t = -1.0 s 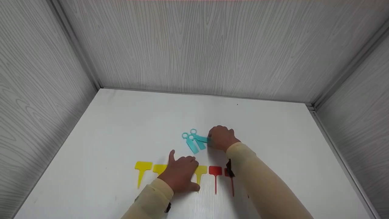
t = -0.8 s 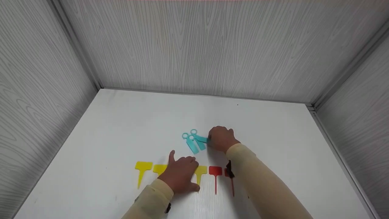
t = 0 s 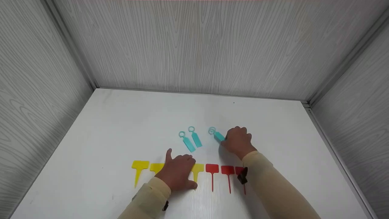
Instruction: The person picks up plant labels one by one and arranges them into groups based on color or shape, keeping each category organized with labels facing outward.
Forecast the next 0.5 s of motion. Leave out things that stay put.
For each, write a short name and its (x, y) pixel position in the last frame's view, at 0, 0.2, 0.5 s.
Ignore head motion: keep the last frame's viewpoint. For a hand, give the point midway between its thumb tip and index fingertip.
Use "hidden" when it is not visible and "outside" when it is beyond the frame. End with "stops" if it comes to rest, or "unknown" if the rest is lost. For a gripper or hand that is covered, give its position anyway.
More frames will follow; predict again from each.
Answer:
teal ring-top plant label: (218, 136) (225, 138) (233, 141)
right hand: (221, 139) (228, 142) (235, 146)

